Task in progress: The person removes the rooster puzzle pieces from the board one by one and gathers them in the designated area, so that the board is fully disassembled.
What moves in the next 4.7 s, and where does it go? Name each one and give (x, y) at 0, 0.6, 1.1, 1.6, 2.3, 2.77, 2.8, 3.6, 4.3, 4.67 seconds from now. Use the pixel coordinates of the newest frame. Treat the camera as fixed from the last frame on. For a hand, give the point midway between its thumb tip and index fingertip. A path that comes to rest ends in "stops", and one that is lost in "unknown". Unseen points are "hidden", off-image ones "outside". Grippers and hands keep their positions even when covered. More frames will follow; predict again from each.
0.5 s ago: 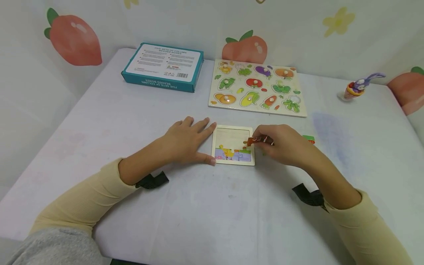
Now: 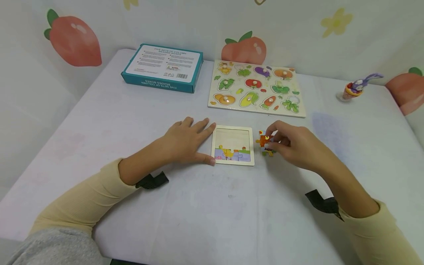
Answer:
orange jigsaw piece: (264, 140) (286, 144) (302, 150) (306, 156) (309, 157) stops
right hand: (267, 143) (290, 147) (307, 152) (311, 157) (313, 161) (301, 155) (298, 155) (225, 153) (221, 153) (221, 150)

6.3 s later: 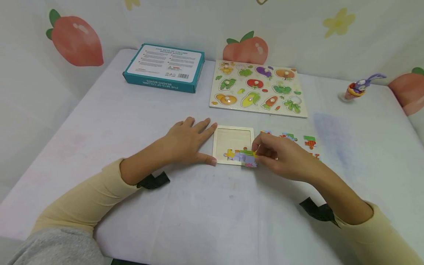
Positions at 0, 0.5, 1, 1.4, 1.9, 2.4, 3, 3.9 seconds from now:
purple jigsaw piece with pink spot: (249, 160) (265, 167) (270, 171) stops
right hand: (255, 158) (269, 164) (273, 169) (272, 169) (275, 169) (275, 170) (258, 162) (239, 158)

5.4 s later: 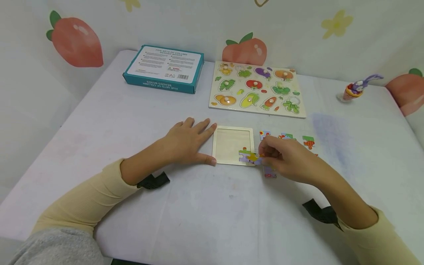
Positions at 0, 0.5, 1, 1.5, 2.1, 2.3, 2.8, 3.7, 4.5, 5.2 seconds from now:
yellow and purple jigsaw piece: (253, 158) (272, 163) (288, 170) (295, 176) stops
right hand: (262, 161) (281, 166) (297, 171) (301, 174) (295, 180) (296, 179) (288, 167) (243, 157) (245, 155) (248, 155)

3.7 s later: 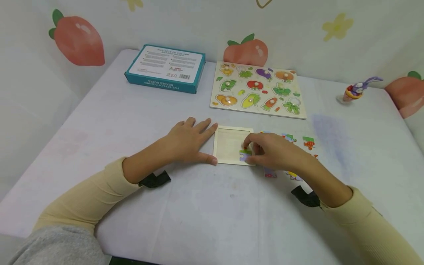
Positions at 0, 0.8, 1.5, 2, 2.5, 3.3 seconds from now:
green and purple jigsaw piece: (244, 155) (246, 155) (247, 156) (256, 161) (271, 168) (306, 175)
right hand: (244, 156) (246, 155) (249, 155) (259, 158) (274, 165) (312, 172)

